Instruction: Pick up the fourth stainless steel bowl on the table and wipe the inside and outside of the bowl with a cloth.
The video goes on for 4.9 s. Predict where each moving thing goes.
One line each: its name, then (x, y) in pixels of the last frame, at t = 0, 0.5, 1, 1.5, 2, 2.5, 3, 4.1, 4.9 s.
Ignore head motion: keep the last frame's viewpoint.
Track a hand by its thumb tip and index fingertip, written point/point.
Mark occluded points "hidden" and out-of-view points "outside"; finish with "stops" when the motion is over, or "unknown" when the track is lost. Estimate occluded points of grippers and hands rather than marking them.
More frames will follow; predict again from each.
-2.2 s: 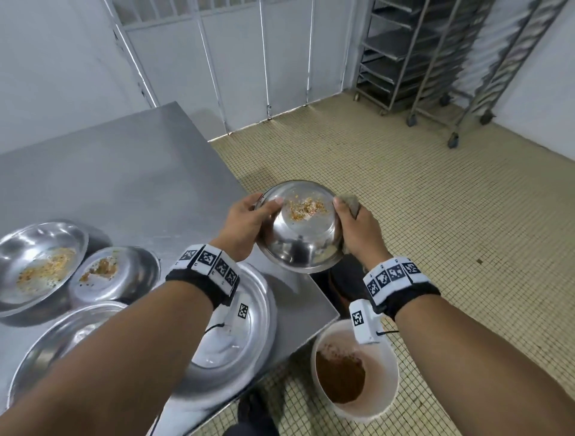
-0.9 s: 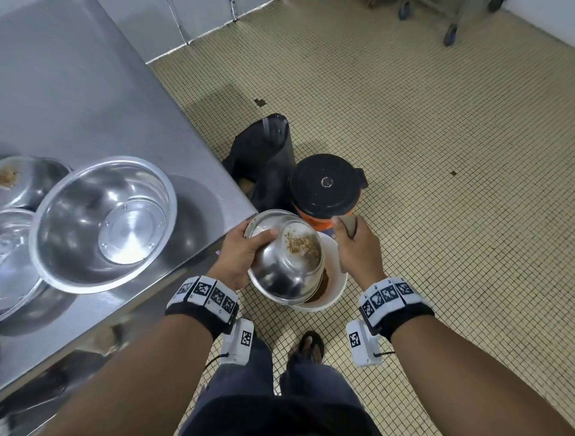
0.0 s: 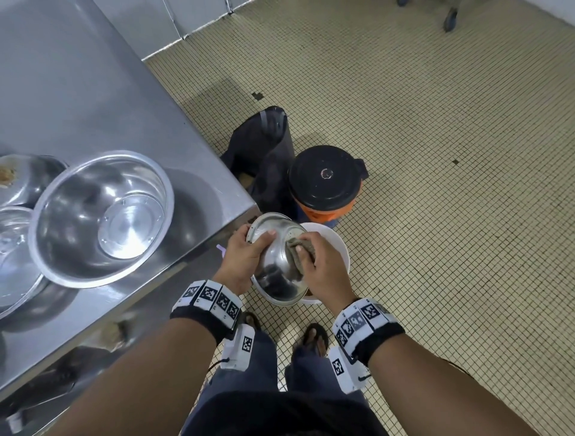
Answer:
small stainless steel bowl: (279, 259) (281, 254) (279, 256) (281, 259) (281, 252) (281, 247) (284, 246) (278, 259) (279, 256)
gray-brown cloth: (299, 250) (298, 246) (294, 230) (307, 250) (302, 235) (302, 241) (321, 233) (300, 225) (308, 229)
left hand: (274, 231)/(268, 228) (277, 225)/(270, 224) (278, 225)/(273, 223) (277, 228)/(270, 227) (277, 223)/(270, 225) (274, 218)/(267, 216) (277, 220)/(268, 215) (279, 225)/(273, 229) (255, 215)/(267, 225)
right hand: (299, 246)/(299, 236) (306, 240)/(305, 236) (294, 241)/(291, 237) (308, 247)/(306, 248) (301, 247)/(298, 246) (305, 241)/(303, 240) (323, 224)/(321, 226) (294, 230)/(288, 225) (303, 232)/(299, 228)

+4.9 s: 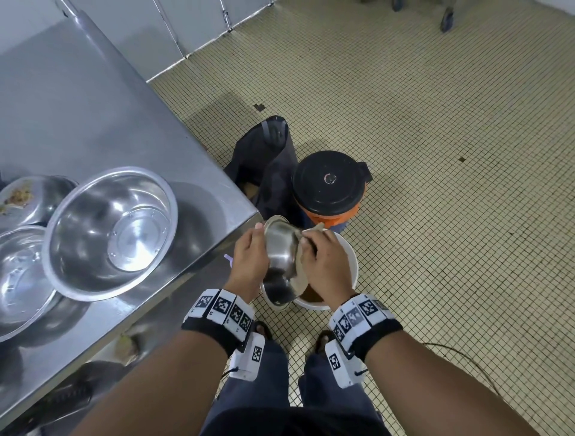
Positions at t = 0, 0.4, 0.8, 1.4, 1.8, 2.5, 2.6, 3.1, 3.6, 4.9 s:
gray-brown cloth: (310, 234) (311, 244) (299, 249) (305, 244) (285, 219) (305, 247) (297, 235) (308, 234) (310, 219) (298, 206)
left hand: (257, 222)/(270, 231) (265, 224)/(277, 240) (267, 227)/(277, 238) (275, 225)/(273, 230) (260, 219)/(276, 230) (278, 231)/(269, 227) (279, 232)/(272, 230) (281, 240)/(275, 240) (281, 248)/(276, 244) (277, 216)/(274, 218)
right hand: (305, 237)/(301, 233) (313, 241)/(311, 240) (300, 251)/(297, 245) (304, 252)/(300, 245) (279, 231)/(272, 225) (311, 242)/(307, 240) (296, 239)/(293, 232) (302, 240)/(298, 237) (303, 227)/(297, 225) (299, 203)/(292, 173)

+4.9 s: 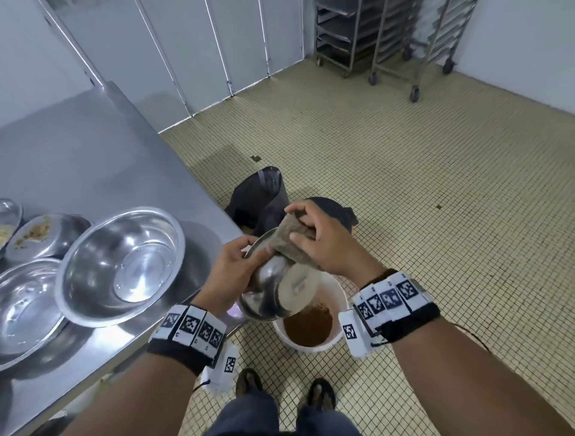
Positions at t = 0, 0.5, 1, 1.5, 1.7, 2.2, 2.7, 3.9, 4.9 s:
small stainless steel bowl: (279, 281) (266, 255) (263, 228) (276, 213) (283, 213) (277, 214) (271, 225) (277, 220) (289, 208)
gray-brown cloth: (290, 237) (284, 202) (294, 188) (316, 175) (311, 167) (309, 176) (288, 183) (313, 189) (323, 176)
left hand: (272, 246)/(270, 248) (248, 201)/(250, 210) (239, 164)/(234, 191) (240, 156)/(236, 186) (244, 155)/(244, 184) (242, 154)/(240, 183) (236, 163)/(234, 189) (258, 157)/(254, 180) (255, 155)/(253, 179)
right hand: (291, 234)/(285, 210) (284, 190)/(279, 194) (292, 167)/(284, 179) (312, 152)/(302, 163) (312, 150)/(301, 144) (294, 158)/(277, 148) (287, 160)/(282, 151) (309, 159)/(305, 172) (322, 143)/(315, 155)

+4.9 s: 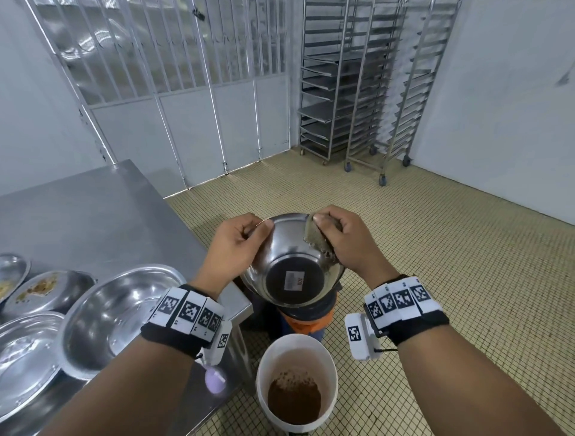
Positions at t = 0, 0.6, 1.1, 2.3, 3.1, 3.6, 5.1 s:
small stainless steel bowl: (292, 261) (287, 250) (289, 257) (286, 253) (280, 250) (286, 248) (288, 232)
gray-brown cloth: (317, 237) (320, 230) (318, 230) (319, 230) (318, 230) (325, 230) (329, 220)
left hand: (269, 221)/(266, 238) (263, 206)/(263, 221) (268, 212)/(267, 227) (273, 208)/(273, 224) (260, 202)/(259, 217) (263, 204)/(262, 219) (248, 194)/(249, 215)
right hand: (316, 214)/(311, 222) (319, 211)/(312, 218) (314, 213)/(308, 220) (315, 212)/(310, 221) (317, 212)/(311, 222) (317, 209)/(311, 218) (329, 197)/(321, 208)

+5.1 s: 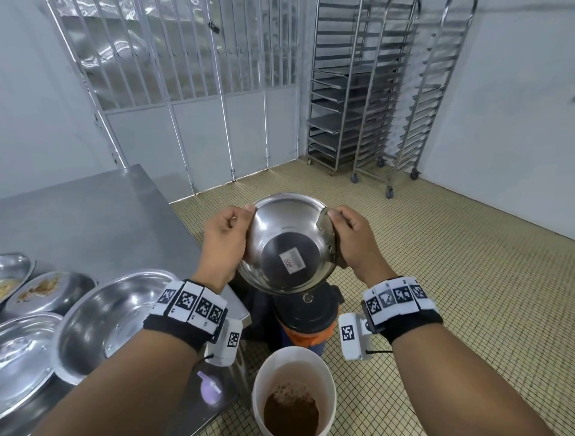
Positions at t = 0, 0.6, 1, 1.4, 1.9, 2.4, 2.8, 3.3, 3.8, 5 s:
small stainless steel bowl: (287, 243) (288, 250) (291, 255) (293, 248) (293, 254) (292, 258) (294, 248) (281, 258) (259, 242) (296, 226)
gray-brown cloth: (330, 233) (324, 230) (313, 229) (321, 225) (318, 227) (312, 230) (320, 223) (302, 233) (305, 235) (340, 217)
left hand: (249, 203)/(250, 225) (269, 206)/(268, 222) (268, 210)/(265, 226) (265, 207)/(267, 219) (275, 207)/(272, 228) (283, 206)/(281, 220) (269, 199)/(269, 215) (270, 207)/(268, 222) (235, 193)/(233, 214) (254, 189)/(261, 206)
right hand: (331, 209)/(323, 220) (320, 210)/(314, 218) (312, 208)/(307, 217) (321, 204)/(315, 214) (315, 208)/(311, 216) (311, 210)/(307, 219) (321, 204)/(315, 212) (302, 212)/(296, 218) (305, 214)/(296, 219) (340, 193)/(334, 206)

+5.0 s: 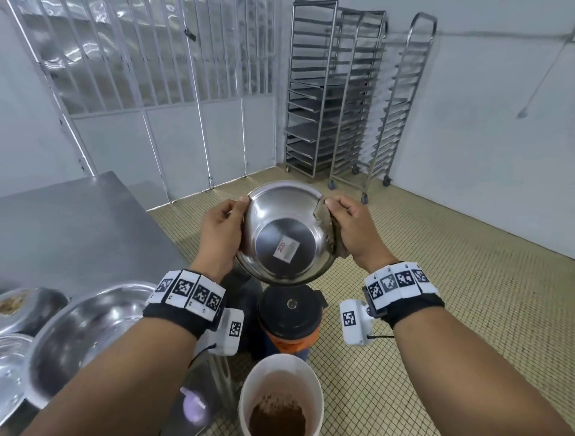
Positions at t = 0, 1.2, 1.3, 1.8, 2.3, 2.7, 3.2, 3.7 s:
small stainless steel bowl: (287, 233) (281, 247) (280, 238) stops
gray-brown cloth: (329, 223) (307, 225) (316, 222) (311, 227) (312, 221) (307, 220) stops
left hand: (245, 196)/(252, 213) (267, 198)/(266, 214) (253, 192)/(254, 210) (257, 196)/(257, 209) (250, 197)/(252, 214) (250, 195)/(250, 212) (255, 198)/(256, 215) (252, 197)/(253, 216)
right hand: (328, 200)/(322, 212) (305, 203)/(304, 217) (315, 202)/(310, 216) (309, 207)/(307, 223) (315, 201)/(310, 216) (308, 201)/(306, 216) stops

